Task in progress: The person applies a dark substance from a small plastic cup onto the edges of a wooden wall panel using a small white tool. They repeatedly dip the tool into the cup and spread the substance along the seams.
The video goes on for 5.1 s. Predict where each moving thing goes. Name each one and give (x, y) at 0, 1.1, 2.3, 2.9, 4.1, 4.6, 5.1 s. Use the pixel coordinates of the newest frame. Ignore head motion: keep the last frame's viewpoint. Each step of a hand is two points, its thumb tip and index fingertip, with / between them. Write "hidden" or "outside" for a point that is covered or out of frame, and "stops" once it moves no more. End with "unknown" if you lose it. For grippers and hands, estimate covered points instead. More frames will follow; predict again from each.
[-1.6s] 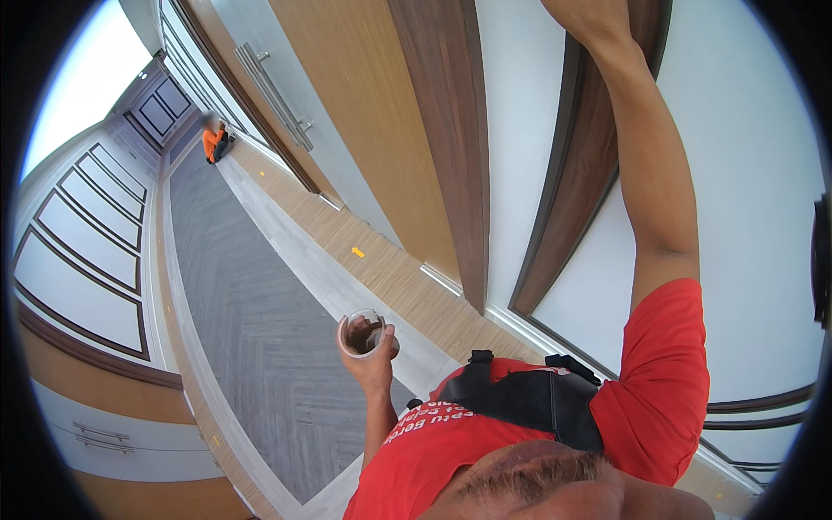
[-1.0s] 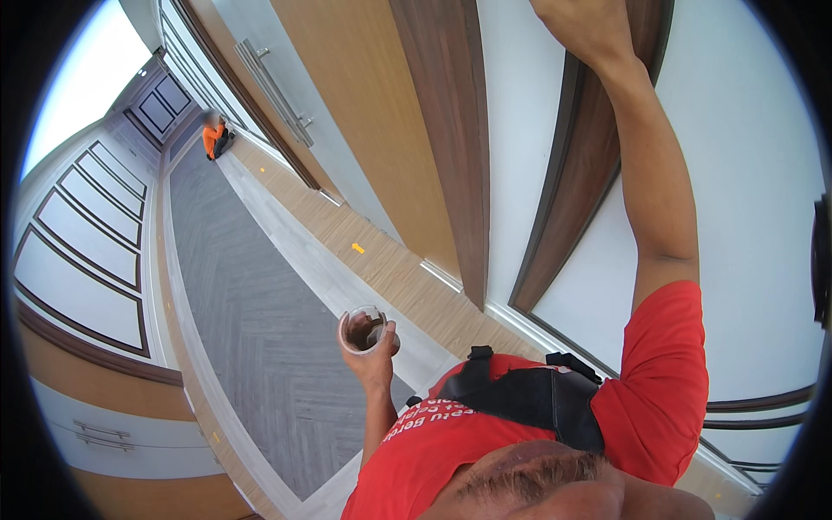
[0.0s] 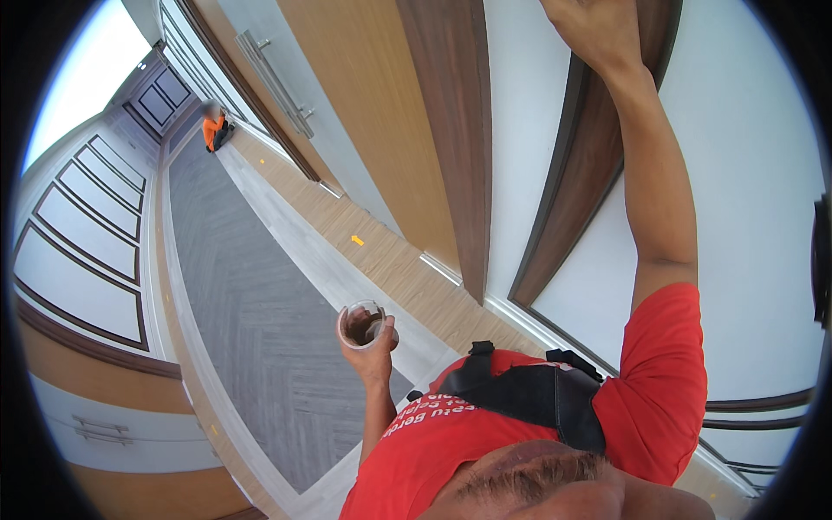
small white paintbrush: hidden (572, 7) (575, 22) (540, 43) (557, 49) (559, 54) (542, 50)
right hand: outside outside (534, 0)/outside (522, 37)/(526, 25) (535, 9)/(536, 1) (534, 19)/(534, 13) (532, 8)/(531, 3)

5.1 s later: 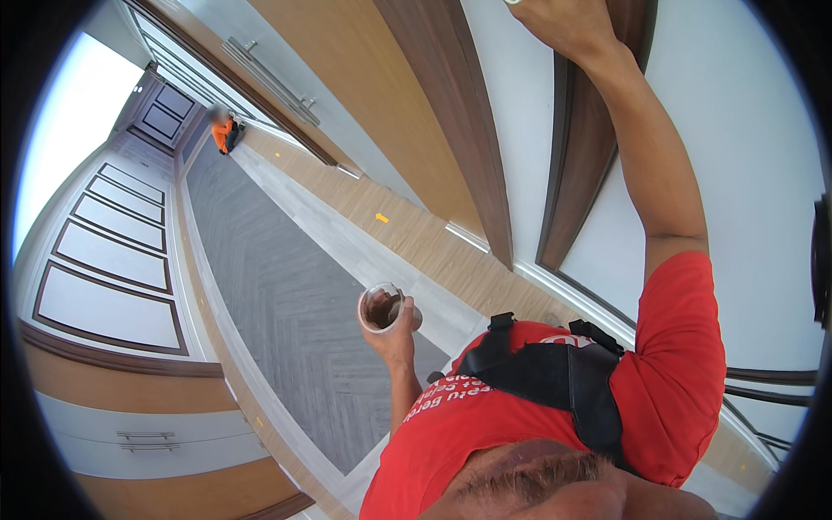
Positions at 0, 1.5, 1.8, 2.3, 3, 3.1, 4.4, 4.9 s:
clear plastic cup of brown paint: (383, 308) (384, 307) (385, 308) (393, 302) (404, 295) (411, 295) (436, 292) (436, 292)
small white paintbrush: (512, 1) (514, 4) (515, 5) (521, 82) (478, 202) (482, 216) (442, 286) (441, 285)
left hand: (410, 302)/(370, 293) (409, 300)/(371, 292) (411, 301)/(371, 292) (420, 297)/(377, 287) (437, 294)/(389, 278) (442, 294)/(394, 275) (462, 292)/(420, 268) (464, 291)/(417, 266)
right hand: outside outside outside (513, 81)/(513, 69) (474, 214)/(468, 203) (476, 228)/(470, 217) (448, 292)/(433, 283) (446, 291)/(437, 280)

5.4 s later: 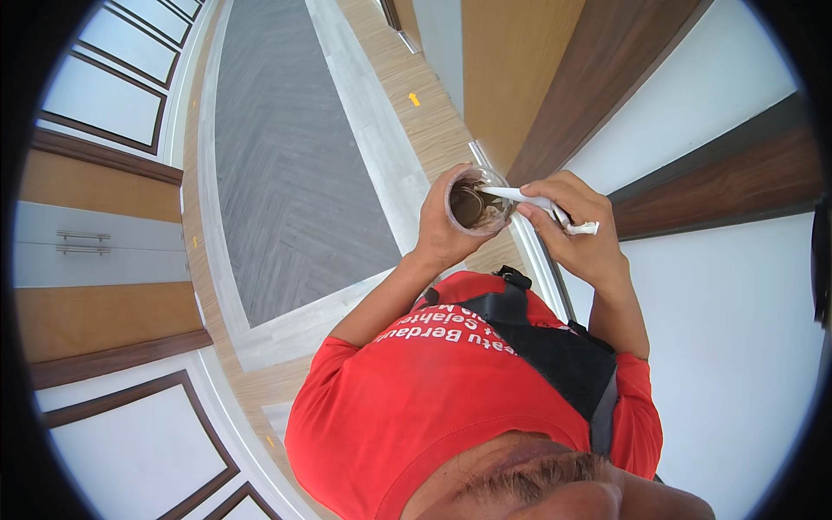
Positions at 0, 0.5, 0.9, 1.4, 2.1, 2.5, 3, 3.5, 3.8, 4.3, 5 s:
clear plastic cup of brown paint: (477, 201) (477, 204) (475, 203) (463, 195) (452, 191) (440, 189) stops
small white paintbrush: (536, 201) (498, 212) (501, 220) (553, 194) (762, 101) (757, 80) (762, 76) (753, 78) (762, 76) (763, 75) hidden
left hand: (503, 223)/(468, 166) (502, 225)/(473, 167) (501, 225)/(472, 171) (495, 219)/(459, 161) (480, 213)/(446, 161) (472, 210)/(434, 162) stops
right hand: (525, 209)/(526, 193) (499, 216)/(492, 199) (499, 227)/(492, 212) (540, 202)/(541, 187) (751, 83)/(758, 80) (743, 57)/(750, 54) (753, 60)/(759, 59) (740, 56)/(745, 53) (751, 54)/(755, 51) (751, 55)/(757, 51) unknown

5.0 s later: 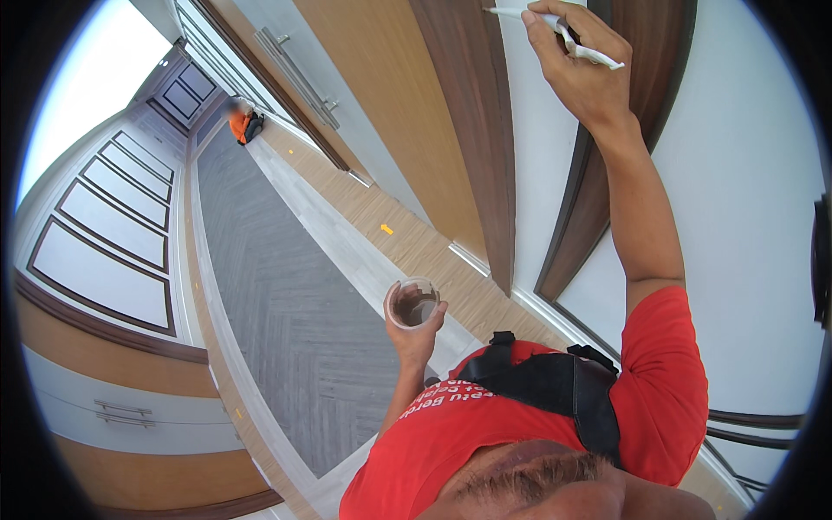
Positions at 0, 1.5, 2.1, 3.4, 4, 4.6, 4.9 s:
small white paintbrush: (553, 22) outside hidden hidden hidden hidden (619, 2)
right hand: (537, 15)/(542, 8) outside outside unknown

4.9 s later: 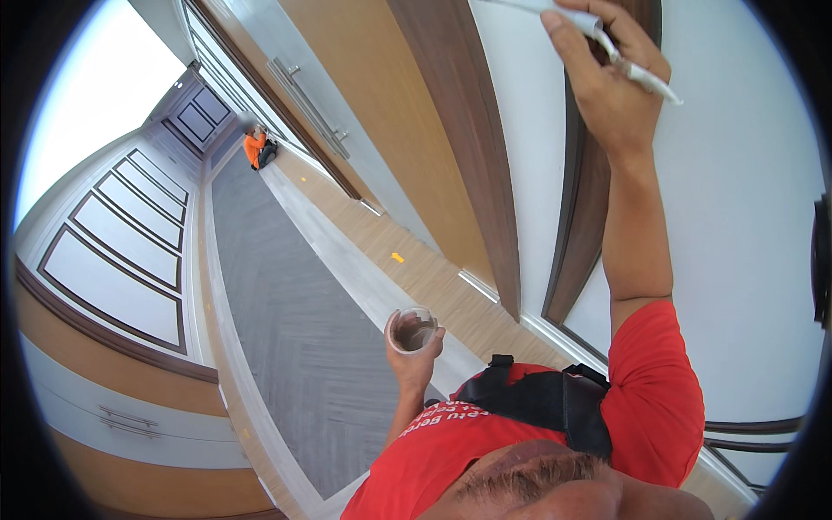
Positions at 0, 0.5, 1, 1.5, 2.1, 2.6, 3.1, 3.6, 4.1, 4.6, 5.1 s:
small white paintbrush: (585, 25) (559, 173) (569, 176) (575, 171) (584, 169) (581, 181) (546, 180) (542, 178) (543, 176) (548, 197) (539, 218)
right hand: (555, 26)/(560, 15) (542, 171)/(546, 159) (556, 175)/(559, 163) (565, 170)/(568, 161) (574, 166)/(577, 156) (567, 179)/(570, 169) (531, 179)/(535, 166) (528, 177)/(531, 165) (528, 176)/(531, 164) (534, 196)/(538, 186) (527, 218)/(529, 209)

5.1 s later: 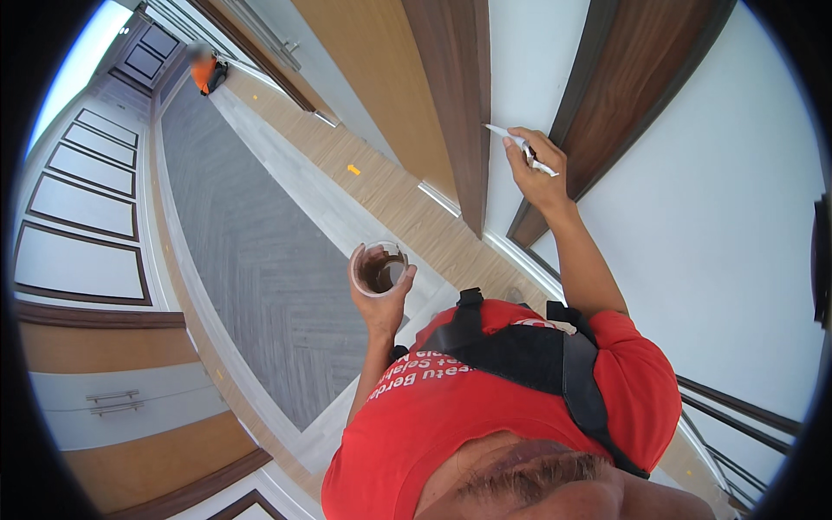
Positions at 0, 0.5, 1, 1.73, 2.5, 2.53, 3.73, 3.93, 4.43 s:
small white paintbrush: (521, 143) (521, 143) (521, 142) (530, 117) (526, 142) (523, 146) (513, 158) stops
right hand: (508, 141)/(511, 131) (509, 141)/(512, 130) (507, 140)/(510, 129) (515, 112)/(521, 100) (511, 138)/(515, 128) (510, 144)/(513, 134) (502, 157)/(503, 147) stops

